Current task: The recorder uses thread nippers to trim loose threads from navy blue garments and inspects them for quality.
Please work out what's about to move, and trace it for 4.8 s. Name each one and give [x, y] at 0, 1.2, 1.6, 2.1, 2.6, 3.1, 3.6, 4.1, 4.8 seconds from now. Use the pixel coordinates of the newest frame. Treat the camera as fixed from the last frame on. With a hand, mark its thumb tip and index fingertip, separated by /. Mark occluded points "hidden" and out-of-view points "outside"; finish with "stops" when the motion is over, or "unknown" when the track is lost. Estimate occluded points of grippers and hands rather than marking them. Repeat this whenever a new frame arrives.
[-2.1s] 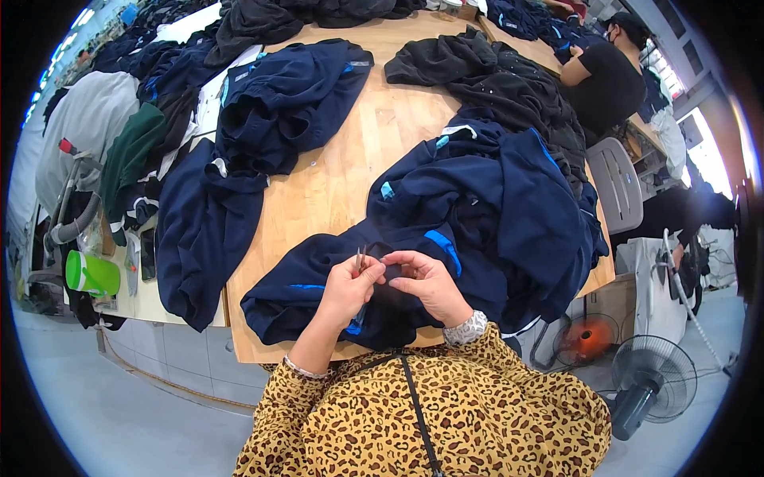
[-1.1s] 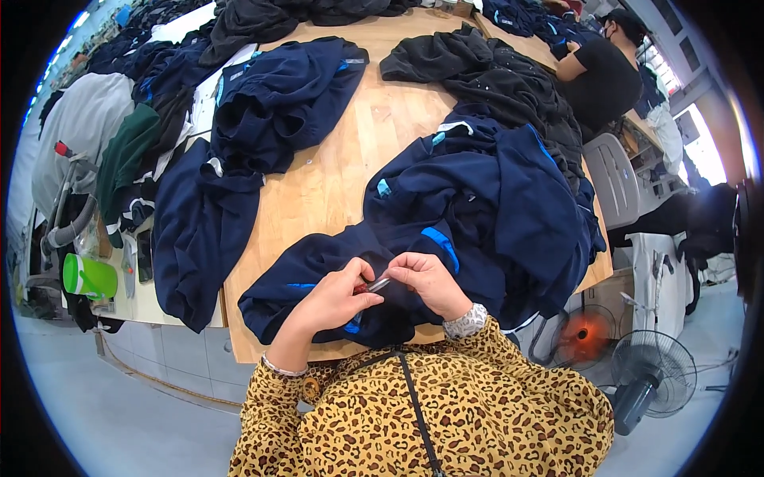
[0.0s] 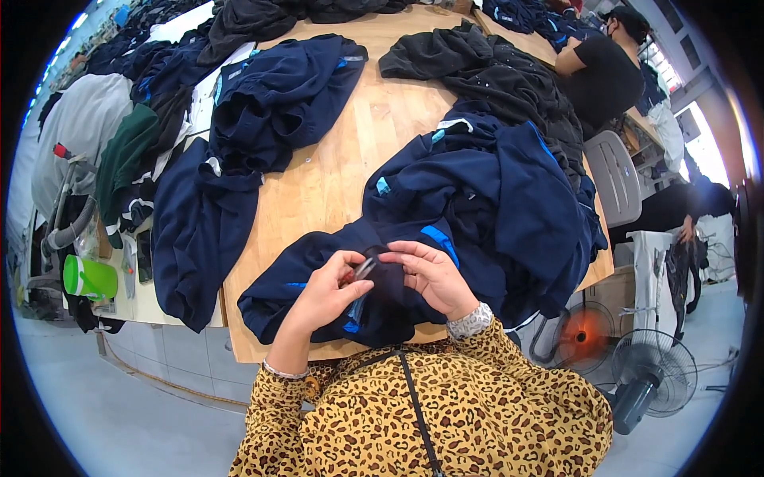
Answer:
metal thread nippers: [364, 268] [379, 270] [362, 261] [363, 251] [364, 241] [350, 244] [336, 246] [322, 249] [333, 252]
left hand: [375, 290]/[365, 271] [385, 279]/[372, 260] [377, 272]/[359, 254] [371, 257]/[367, 244] [383, 246]/[382, 234] [381, 253]/[378, 254] [378, 253]/[372, 244] [348, 249]/[347, 252] [355, 249]/[352, 244]
right hand: [404, 256]/[392, 248] [394, 268]/[398, 231] [401, 269]/[404, 227] [406, 280]/[410, 229] [393, 300]/[380, 273] [401, 266]/[411, 229] [407, 268]/[413, 231] [421, 272]/[411, 237] [416, 269]/[399, 256]

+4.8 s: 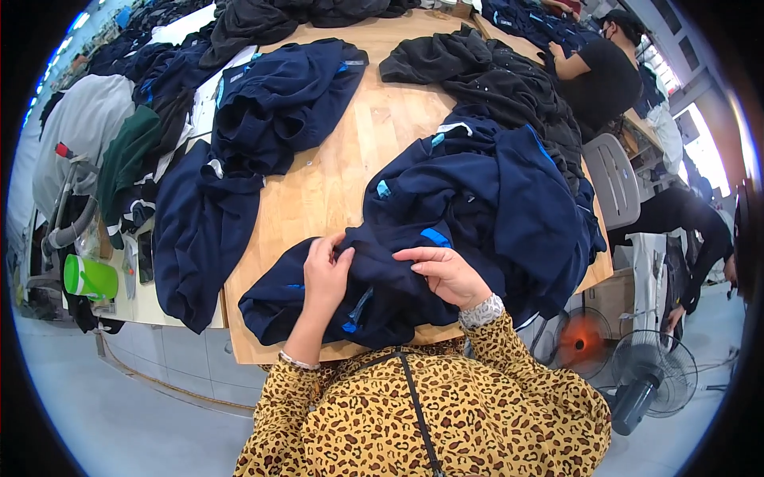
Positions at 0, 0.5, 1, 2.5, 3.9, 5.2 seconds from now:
left hand: [356, 251]/[353, 246] [386, 271]/[385, 269] [391, 268]/[386, 258] [372, 264]/[370, 241] [362, 258]/[357, 249] [371, 266]/[366, 257]
right hand: [416, 271]/[399, 258] [414, 271]/[397, 257] [402, 268]/[397, 266] [410, 270]/[398, 252] [388, 270]/[382, 265] [391, 264]/[393, 237]

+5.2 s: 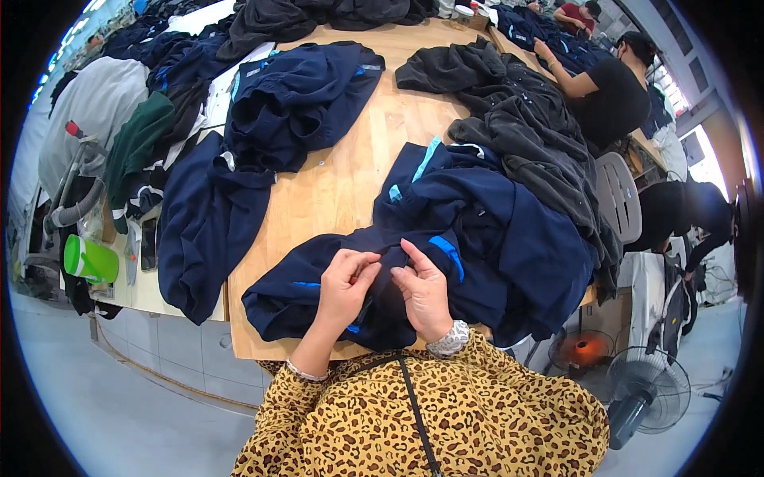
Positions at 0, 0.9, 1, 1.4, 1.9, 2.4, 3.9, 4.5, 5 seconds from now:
metal thread nippers: hidden hidden hidden [363, 259] [351, 255] [364, 269] [376, 267] [353, 263] [380, 318]
left hand: [377, 269]/[372, 260] [385, 267]/[379, 265] [383, 266]/[377, 265] [386, 270]/[390, 245] [376, 259]/[365, 238] [372, 275]/[359, 251] [384, 279]/[370, 260] [381, 285]/[380, 273] [376, 306]/[385, 304]
right hand: [396, 268]/[400, 242] [399, 271]/[403, 244] [398, 274]/[402, 245] [396, 290]/[393, 243] [400, 271]/[394, 254] [395, 260]/[390, 239] [395, 266]/[393, 245] [405, 292]/[395, 262] [437, 262]/[443, 263]

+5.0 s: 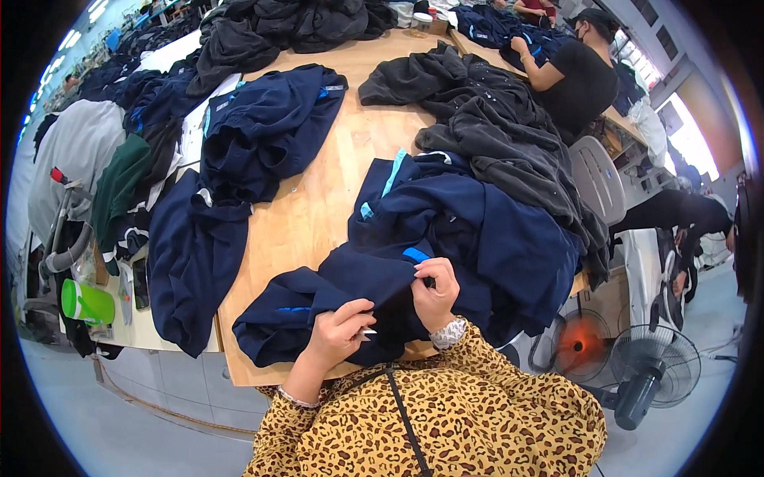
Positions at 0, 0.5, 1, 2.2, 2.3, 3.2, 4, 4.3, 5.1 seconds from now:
metal thread nippers: [365, 334] [375, 336] [328, 277] [259, 340] [260, 336] [231, 356] [252, 379] hidden hidden
navy garment with bright blue trim: [361, 298] [359, 299] [357, 303] [349, 287] [350, 286] [297, 272] [314, 284] stops
left hand: [361, 323]/[369, 320] [373, 328]/[383, 319] [350, 276]/[351, 281] [263, 341]/[255, 334] [259, 339]/[253, 334] [225, 357]/[223, 345] [244, 378]/[244, 362] [224, 386]/[223, 376] [293, 371]/[280, 361]
right hand: [416, 273]/[421, 273] [411, 273]/[423, 273] [411, 290]/[417, 288] [365, 342]/[359, 324] [370, 337]/[362, 321] [415, 262]/[398, 239] [439, 276]/[431, 263] [446, 268]/[455, 259] [413, 292]/[413, 280]

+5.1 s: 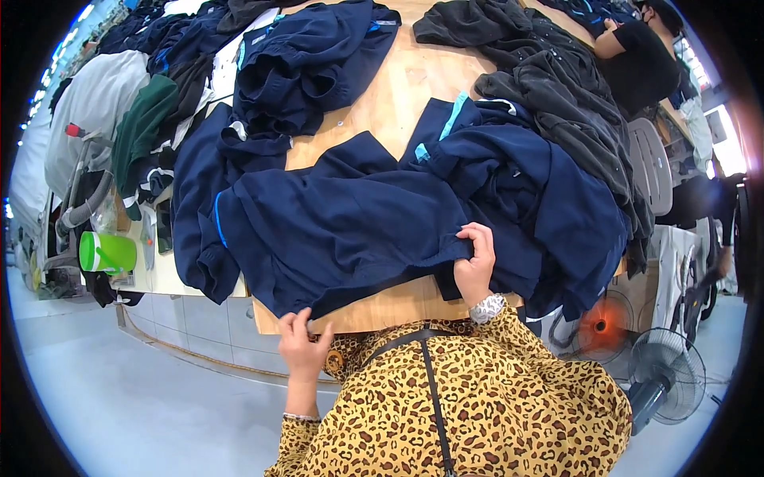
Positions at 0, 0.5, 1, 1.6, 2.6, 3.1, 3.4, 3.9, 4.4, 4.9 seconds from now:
left hand: [320, 321]/[308, 310] [369, 271]/[369, 264] [354, 258]/[353, 267] [378, 257]/[377, 265] [390, 261]/[391, 256] [406, 265]/[409, 258] [400, 279]/[395, 258] [398, 284]/[393, 260] [399, 280]/[401, 268] [412, 288]/[410, 275]
right hand: [460, 248]/[462, 234] [402, 270]/[403, 256] [404, 244]/[409, 259] [393, 278]/[397, 257] [402, 282]/[398, 273] [415, 280]/[412, 276] [423, 286]/[415, 262] [423, 287]/[416, 265] [427, 277]/[421, 272] [425, 286]/[420, 280]

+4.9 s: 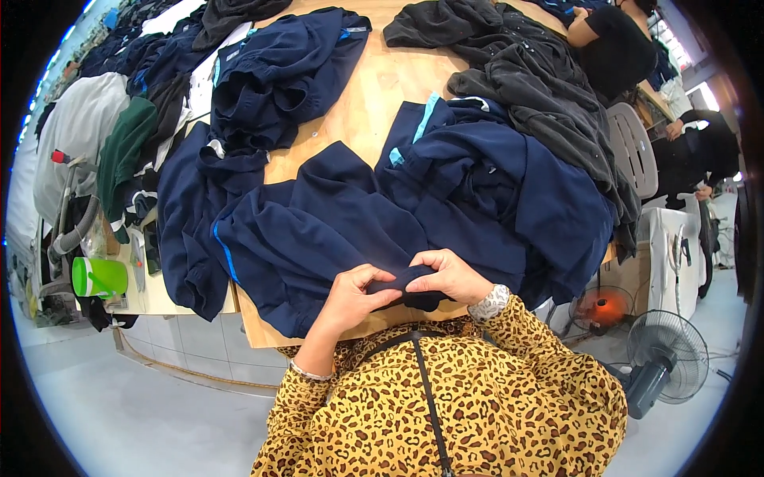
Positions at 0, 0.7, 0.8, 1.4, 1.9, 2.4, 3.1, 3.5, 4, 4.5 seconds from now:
metal thread nippers: [365, 280] [373, 293] [369, 298] hidden hidden [383, 274] [389, 274] hidden hidden hidden
left hand: [397, 291]/[395, 279] [385, 287]/[388, 268] [386, 288]/[390, 271] [384, 260]/[381, 259] [393, 265]/[389, 259] [388, 288]/[376, 256] [394, 286]/[380, 265] [381, 277]/[372, 242] [385, 299]/[381, 269] [369, 283]/[366, 269]
right hand: [410, 288]/[405, 283] [401, 282]/[397, 274] [400, 280]/[396, 271] [394, 278]/[395, 273] [394, 275]/[395, 271] [397, 269]/[397, 265] [397, 270]/[398, 264] [410, 254]/[405, 251] [446, 212]/[421, 246] [417, 265]/[408, 257]

